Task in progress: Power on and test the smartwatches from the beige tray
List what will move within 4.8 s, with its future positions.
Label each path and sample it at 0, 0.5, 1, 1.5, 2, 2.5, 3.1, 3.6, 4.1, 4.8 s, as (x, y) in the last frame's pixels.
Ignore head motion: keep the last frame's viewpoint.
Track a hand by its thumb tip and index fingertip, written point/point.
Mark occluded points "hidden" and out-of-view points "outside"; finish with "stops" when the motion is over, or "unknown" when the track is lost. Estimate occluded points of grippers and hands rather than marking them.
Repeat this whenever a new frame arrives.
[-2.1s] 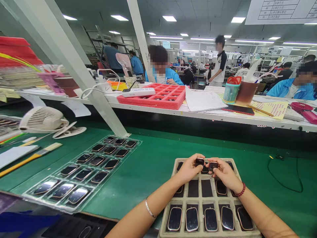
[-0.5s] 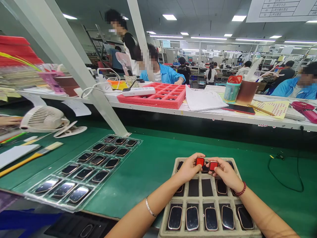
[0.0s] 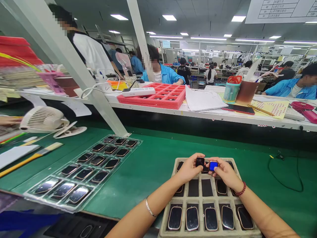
rose-gold smartwatch body: (200, 161) (201, 162) (200, 162) (201, 165) (201, 163) (202, 163) (203, 165) (204, 165) (199, 162) (200, 155)
rose-gold smartwatch body: (213, 166) (213, 167) (213, 167) (214, 169) (214, 167) (215, 165) (216, 167) (216, 168) (214, 165) (214, 157)
left hand: (203, 169)/(205, 158) (203, 170)/(206, 159) (204, 165)/(205, 161) (204, 160)/(205, 162) (206, 166)/(207, 159) (204, 170)/(207, 158) (205, 165)/(209, 161) (205, 164)/(209, 161) (202, 166)/(205, 160) (200, 157)/(203, 154)
right hand: (212, 168)/(208, 161) (213, 171)/(207, 161) (212, 168)/(207, 163) (212, 167)/(208, 166) (212, 170)/(209, 164) (212, 171)/(209, 162) (212, 169)/(210, 166) (214, 166)/(212, 166) (213, 169)/(209, 160) (219, 160)/(213, 154)

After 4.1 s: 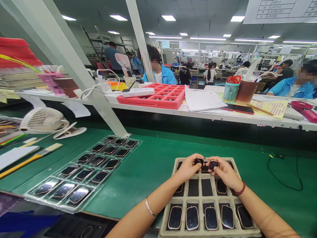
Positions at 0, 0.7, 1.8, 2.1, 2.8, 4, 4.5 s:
rose-gold smartwatch body: (199, 162) (199, 155) (202, 162) (202, 162) (202, 164) hidden (188, 167)
rose-gold smartwatch body: (213, 165) (214, 157) (215, 166) (216, 165) (216, 166) (214, 166) (216, 169)
left hand: (202, 166)/(205, 160) (200, 156)/(203, 154) (205, 168)/(207, 157) (205, 167)/(207, 159) (205, 169)/(208, 161) unknown
right hand: (213, 169)/(209, 160) (218, 159)/(213, 154) (211, 171)/(209, 163) (212, 169)/(210, 162) (212, 169)/(210, 162) (218, 161)/(210, 156) unknown

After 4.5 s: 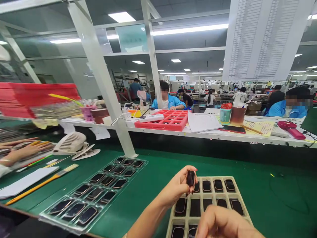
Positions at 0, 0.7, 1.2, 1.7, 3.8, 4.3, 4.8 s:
rose-gold smartwatch body: (191, 178) (197, 190) (195, 185) (193, 180) hidden hidden (202, 182)
rose-gold smartwatch body: (215, 183) (217, 186) (222, 184) (228, 181) hidden hidden (213, 182)
left hand: (193, 193)/(196, 172) (201, 190)/(203, 183) unknown
right hand: outside/(203, 233) (216, 187)/(211, 180) unknown

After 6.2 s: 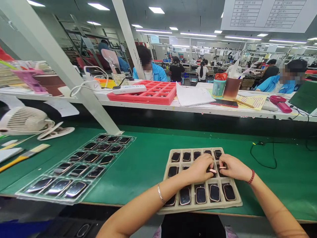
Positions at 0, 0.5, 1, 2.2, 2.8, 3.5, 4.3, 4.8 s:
rose-gold smartwatch body: (212, 171) (200, 149) (199, 151) (198, 154) stops
rose-gold smartwatch body: (223, 167) (211, 150) (210, 151) (210, 155) stops
left hand: (213, 174)/(214, 169) (200, 149)/(202, 144) (200, 151)/(202, 145) (201, 157)/(204, 151) (200, 157)/(204, 152) (201, 154)/(204, 154) (199, 157)/(201, 153) (202, 156)/(203, 150)
right hand: (222, 169)/(222, 167) (212, 151)/(209, 144) (213, 151)/(208, 146) (208, 155)/(205, 152) (207, 155)/(204, 154) (208, 154)/(204, 154) (208, 160)/(203, 153) (207, 157)/(203, 152)

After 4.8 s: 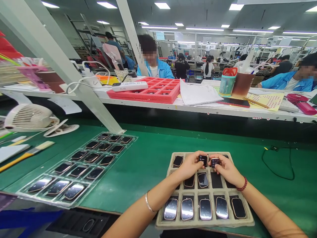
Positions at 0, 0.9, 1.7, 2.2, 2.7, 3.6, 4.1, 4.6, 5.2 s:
rose-gold smartwatch body: (215, 163) (215, 163) (215, 163) (214, 162) (214, 162) (214, 161) (214, 161) (215, 156) (212, 162)
left hand: (207, 162)/(209, 156) (205, 162)/(210, 157) (204, 163)/(209, 159) (203, 161)/(205, 155) (202, 163)/(206, 154) (201, 165)/(207, 154) (203, 163)/(207, 155) (208, 161)/(208, 151) (209, 162)/(208, 154)
right hand: (213, 165)/(209, 158) (214, 163)/(209, 159) (214, 163)/(209, 158) (214, 166)/(209, 157) (214, 166)/(209, 156) (216, 168)/(209, 156) (214, 167)/(208, 157) (215, 160)/(212, 149) (213, 168)/(209, 157)

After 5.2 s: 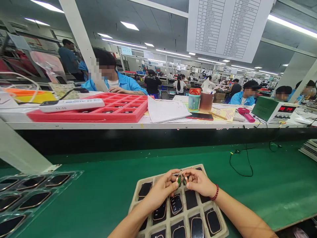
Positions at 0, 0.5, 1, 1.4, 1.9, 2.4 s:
rose-gold smartwatch body: (179, 180) (178, 180) (173, 181) (175, 178) (176, 181) (176, 181)
right hand: (185, 187)/(181, 175) (184, 188)/(181, 176) (186, 183)/(182, 175) (191, 174)/(186, 164) (186, 183)/(182, 172) (185, 183)/(181, 173)

